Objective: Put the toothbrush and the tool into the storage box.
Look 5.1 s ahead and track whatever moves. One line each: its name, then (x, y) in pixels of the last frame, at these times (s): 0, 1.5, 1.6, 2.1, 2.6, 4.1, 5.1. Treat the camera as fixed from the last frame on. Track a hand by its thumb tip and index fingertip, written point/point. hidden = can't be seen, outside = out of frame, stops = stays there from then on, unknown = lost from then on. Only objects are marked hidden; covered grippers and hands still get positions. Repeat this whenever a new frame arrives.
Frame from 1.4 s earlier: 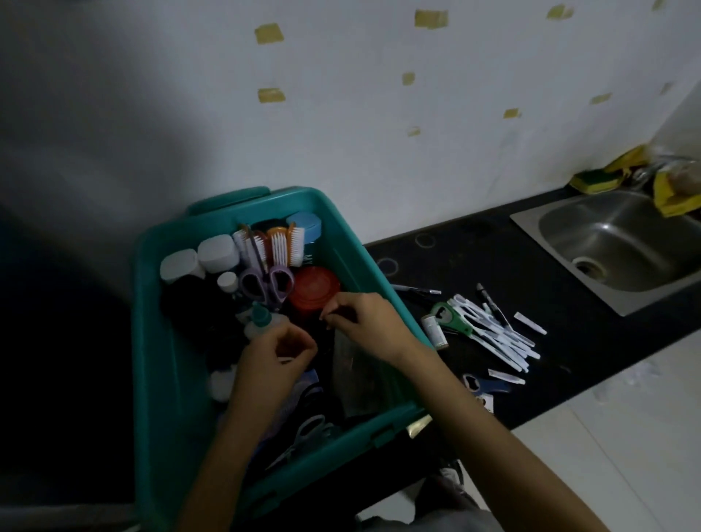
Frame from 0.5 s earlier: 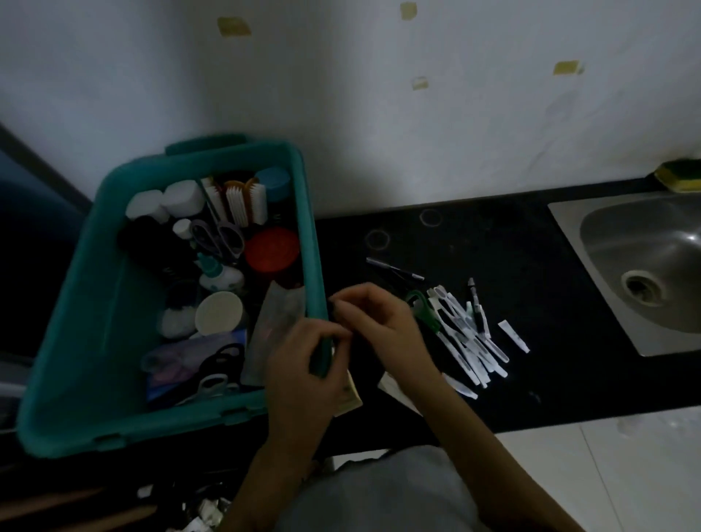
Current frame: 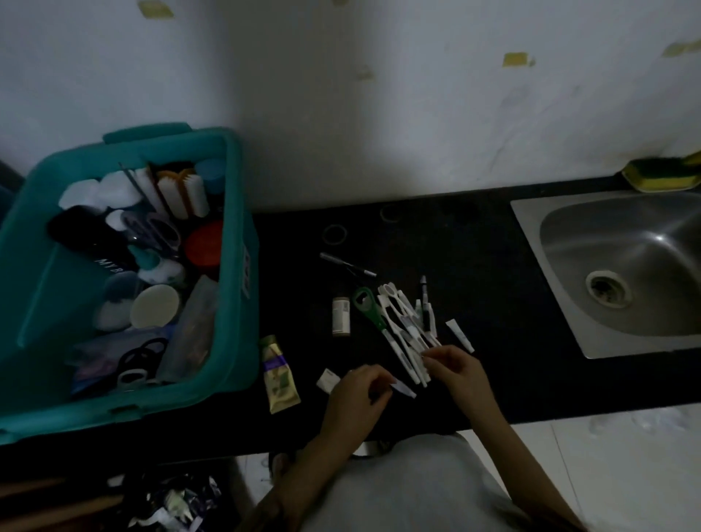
bunch of small white toothpaste tubes: (427, 346) (414, 362) (413, 372) (397, 391) (392, 401) (416, 377) (391, 396)
left hand: (389, 387)/(393, 378) (416, 349)/(424, 348) (412, 359)/(425, 355) (403, 383)/(399, 375) (402, 390)/(394, 379) (415, 359)/(433, 355) (386, 362)/(400, 386)
right hand: (424, 361)/(420, 357) (416, 366)/(420, 363) (423, 356)/(425, 352) (427, 310)/(437, 311) (401, 304)/(423, 299) (410, 378)/(397, 365) (415, 364)/(417, 342)

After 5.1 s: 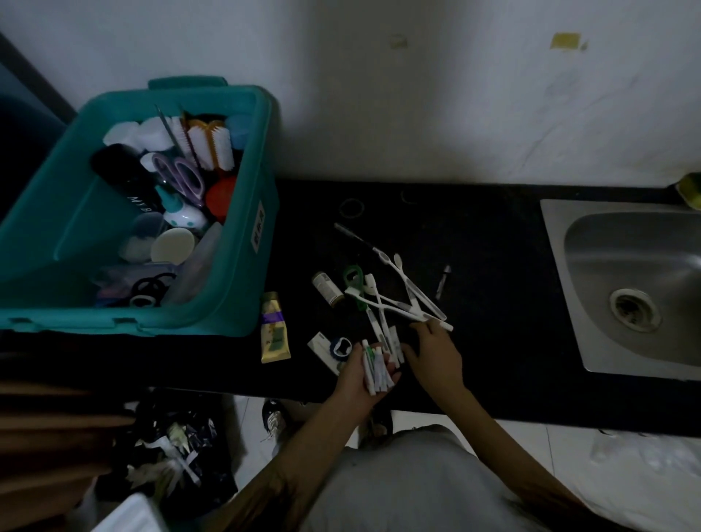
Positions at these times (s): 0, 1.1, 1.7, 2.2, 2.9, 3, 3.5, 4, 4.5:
bunch of small white toothpaste tubes: (376, 369) (374, 371) (371, 350) (296, 254) (134, 199) (154, 198) (168, 226) (179, 250) (179, 252)
left hand: (373, 333)/(385, 360) (365, 344)/(388, 352) (372, 330)/(379, 333) (311, 240)/(310, 256) (146, 190)/(144, 205) (163, 195)/(156, 208) (158, 243)/(172, 234) (160, 251)/(173, 244) (167, 250)/(168, 249)
right hand: (404, 342)/(411, 323) (406, 336)/(406, 333) (380, 344)/(379, 339) (328, 257)/(320, 260) (155, 174)/(144, 175) (154, 165)/(151, 167) (183, 213)/(187, 221) (178, 244)/(184, 244) (182, 240)/(190, 243)

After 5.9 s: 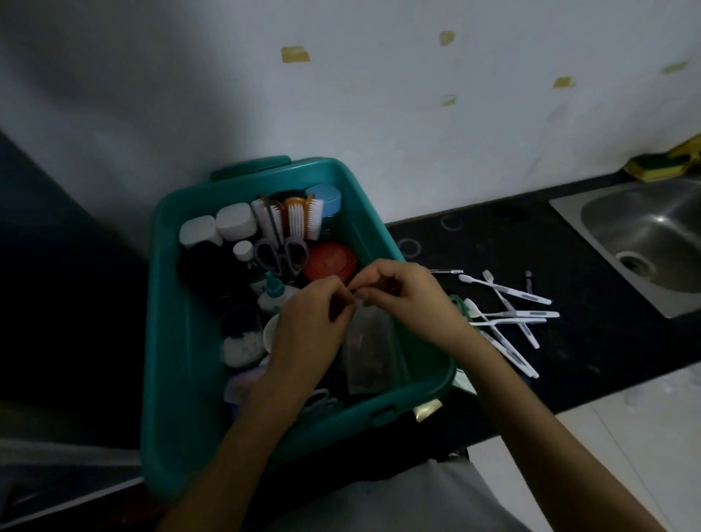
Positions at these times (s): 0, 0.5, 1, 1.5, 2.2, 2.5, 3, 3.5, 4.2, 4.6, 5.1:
bunch of white toothbrushes: (507, 317) (507, 317) (507, 317) (507, 317) (522, 300) (531, 294) (510, 304) (475, 313) (478, 311) (496, 302) (490, 308)
left hand: (356, 302)/(350, 302) (479, 304)/(468, 308) (528, 343)/(526, 337) (537, 366)/(537, 361) (540, 339)/(535, 335) (544, 300)/(553, 299) (514, 306)/(529, 303) (494, 315)/(487, 318) (494, 309)/(482, 306) (513, 297)/(512, 295) (491, 297)/(500, 297)
right hand: (360, 293)/(351, 287) (512, 306)/(510, 301) (551, 326)/(546, 324) (529, 325)/(521, 307) (540, 312)/(535, 326) (554, 307)/(542, 316) (557, 303)/(545, 301) (508, 317)/(507, 295) (537, 285)/(537, 289) (536, 272)/(531, 284) (527, 291)/(508, 310)

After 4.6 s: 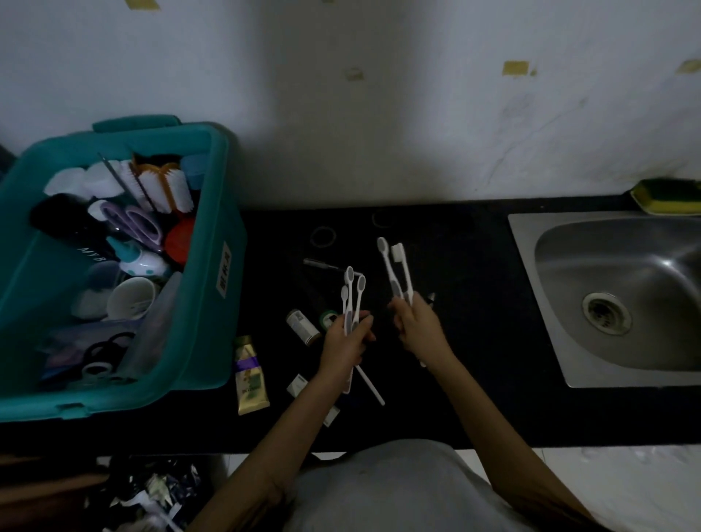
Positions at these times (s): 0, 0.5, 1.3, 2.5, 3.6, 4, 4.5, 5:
bunch of white toothbrushes: (350, 318) (338, 322) (323, 353) (337, 346) (390, 386) (395, 393) (387, 400) (379, 387)
left hand: (367, 317)/(370, 314) (342, 311)/(350, 314) (338, 338)/(333, 357) (356, 325)/(351, 326) (431, 412)/(408, 414) (433, 419)/(415, 421) (427, 411)/(411, 410) (415, 396)/(399, 399)
right hand: (396, 296)/(390, 308) (372, 315)/(348, 330) (362, 338)/(372, 351) (349, 359)/(334, 373) (395, 311)/(394, 288) (402, 320)/(392, 311) (378, 332)/(376, 322) (372, 335)/(384, 293)

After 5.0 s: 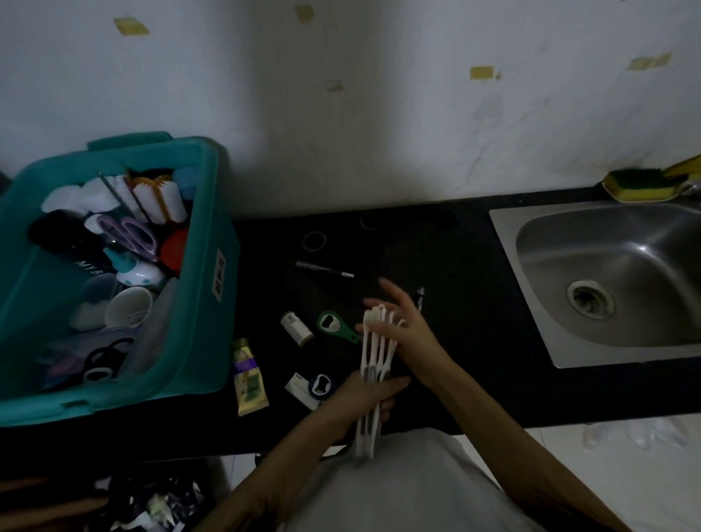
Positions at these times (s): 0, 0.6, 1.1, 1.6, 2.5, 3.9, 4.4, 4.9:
bunch of white toothbrushes: (373, 375) (388, 345) (385, 331) (373, 291) (85, 237) (126, 272) (123, 292) (104, 292)
left hand: (408, 382)/(393, 385) (385, 363)/(385, 345) (393, 358)/(387, 337) (377, 323)/(365, 339) (149, 282)/(107, 303) (122, 301)/(141, 284) (89, 313)/(100, 308) (86, 311)/(102, 294)
right hand: (363, 324)/(372, 285) (366, 353)/(366, 353) (358, 322)/(362, 330) (342, 260)/(365, 295) (11, 197)/(21, 240) (81, 258)/(100, 257) (110, 300)/(125, 281) (109, 286)/(129, 278)

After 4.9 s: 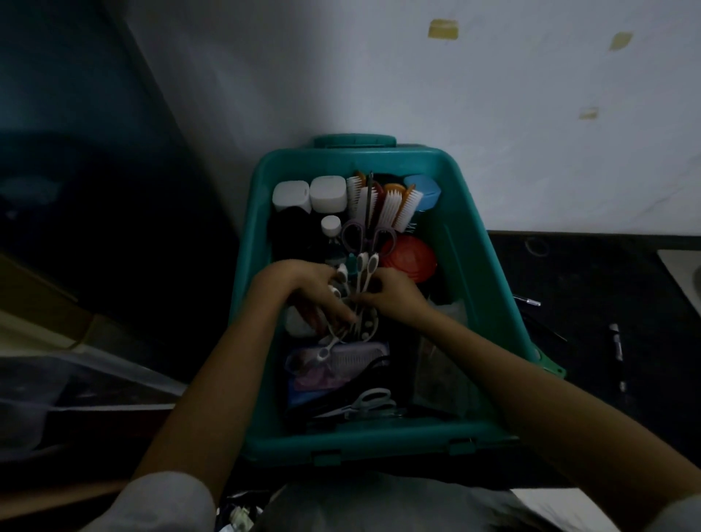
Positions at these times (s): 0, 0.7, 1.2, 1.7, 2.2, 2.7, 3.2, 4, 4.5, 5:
small flat white packet: (532, 431) (532, 431) (532, 431) (532, 431) (532, 431) (532, 431) (532, 431) (532, 431) (527, 426) (519, 414)
left hand: (356, 323)/(354, 305) (346, 274)/(337, 269) (347, 300)/(333, 297) (339, 266)/(328, 271) (369, 264)/(378, 255) (501, 323)/(518, 313) (596, 359)/(602, 343) (527, 444)/(524, 402) (516, 432)/(512, 406) (509, 407)/(512, 382)
right hand: (349, 295)/(356, 287) (355, 266)/(356, 265) (378, 266)/(378, 271) (382, 272)/(399, 270) (409, 267)/(412, 263) (500, 317)/(487, 303) (563, 366)/(562, 360) (565, 400)/(561, 393) (575, 408)/(569, 399) (542, 410)/(542, 386)

